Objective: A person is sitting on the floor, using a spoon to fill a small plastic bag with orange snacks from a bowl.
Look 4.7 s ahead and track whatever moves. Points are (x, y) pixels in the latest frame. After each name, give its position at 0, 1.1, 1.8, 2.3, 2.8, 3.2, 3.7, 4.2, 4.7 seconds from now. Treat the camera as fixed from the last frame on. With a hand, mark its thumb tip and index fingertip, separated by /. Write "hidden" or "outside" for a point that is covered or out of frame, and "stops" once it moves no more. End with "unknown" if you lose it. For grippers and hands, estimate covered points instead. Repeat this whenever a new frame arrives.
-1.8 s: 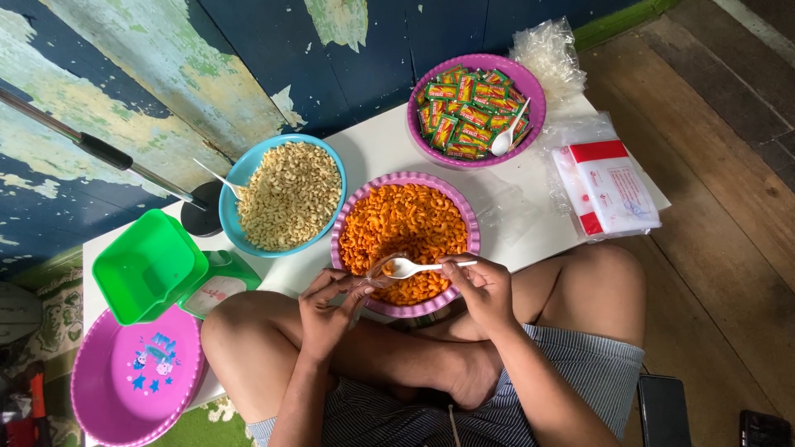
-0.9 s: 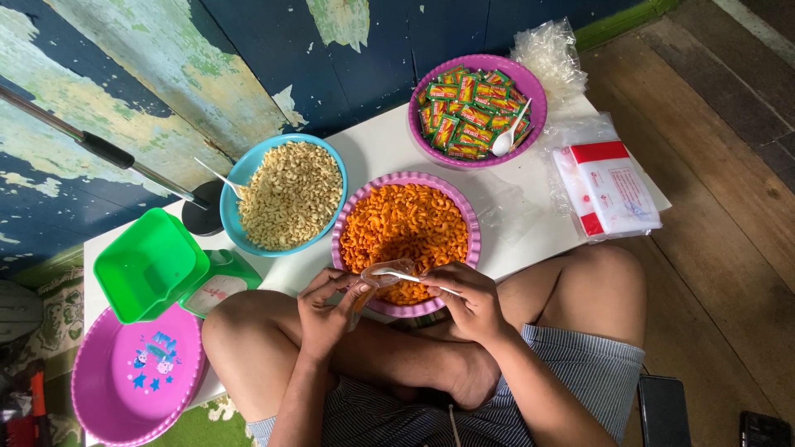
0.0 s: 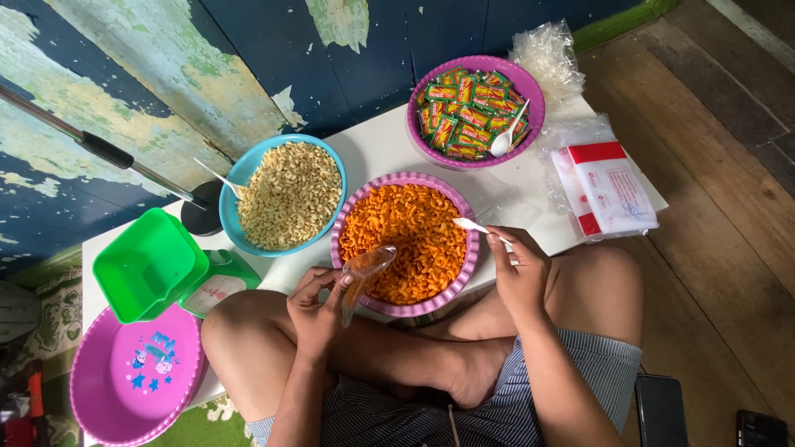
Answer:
white plastic spoon: (478, 228) (476, 232) (474, 234) (462, 236) (425, 258) (415, 272) (406, 277) (398, 280) (399, 279)
left hand: (354, 275)/(348, 273) (352, 276)/(347, 272) (352, 275)/(347, 273) (354, 276)/(348, 274) (362, 280)/(356, 274) (365, 282)/(357, 277) (370, 286)/(364, 280) (365, 283)/(359, 277) (363, 281)/(356, 277)
right hand: (492, 236)/(487, 230) (491, 233)/(489, 228) (497, 227)/(492, 225) (488, 232)/(485, 229) (454, 259)/(451, 251) (435, 275)/(430, 268) (423, 284)/(417, 276) (420, 294)/(408, 288) (419, 294)/(409, 288)

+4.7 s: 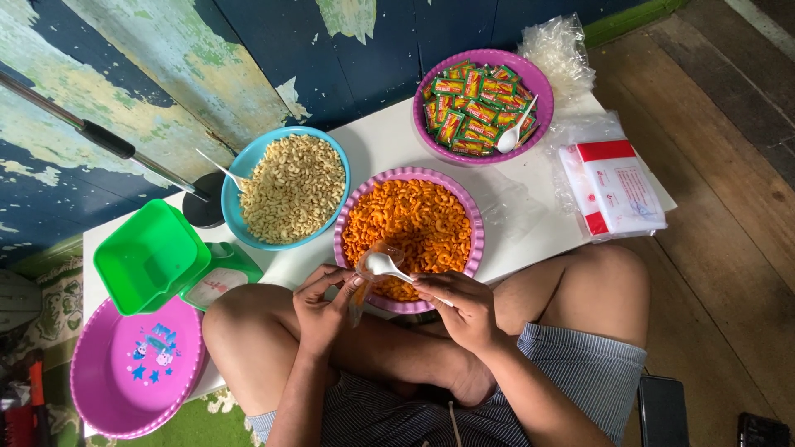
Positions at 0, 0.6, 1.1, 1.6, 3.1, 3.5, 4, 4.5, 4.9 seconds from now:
white plastic spoon: (404, 276) (467, 245) (464, 241) (464, 236) (458, 233) stops
small clear plastic bag: (369, 274) (359, 261) (346, 263) (325, 264) (401, 272) (396, 282) (395, 281) (397, 283) (407, 280)
left hand: (366, 277)/(359, 273) (346, 266)/(347, 268) (315, 257)/(328, 264) (294, 261)/(301, 266) (395, 298)/(369, 276) (403, 291)/(396, 290) (389, 288)/(387, 287) (394, 292)/(389, 287) (387, 286)/(385, 285)
right hand: (423, 291)/(414, 285) (498, 249)/(492, 242) (487, 239)/(484, 235) (480, 237)/(486, 232) (419, 280)/(424, 277) (404, 296)/(415, 292) (395, 298)/(396, 277) (402, 294)/(398, 287) (431, 270)/(426, 268)

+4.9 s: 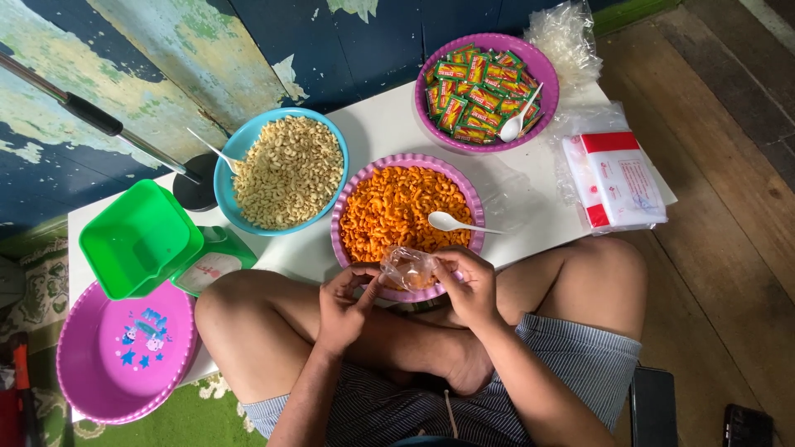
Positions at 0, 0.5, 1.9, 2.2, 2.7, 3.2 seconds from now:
small clear plastic bag: (409, 271) (408, 272) (396, 255) (396, 256) (390, 254) (383, 245)
left hand: (388, 277)/(385, 276) (387, 278)/(385, 275) (380, 273)/(377, 268) (380, 274)/(379, 267) (374, 268)/(373, 263) (365, 265)/(363, 262)
right hand: (433, 261)/(428, 259) (429, 265)/(426, 262) (421, 269)/(418, 266) (425, 265)/(422, 265) (431, 263)/(432, 251) (481, 235)/(493, 223)

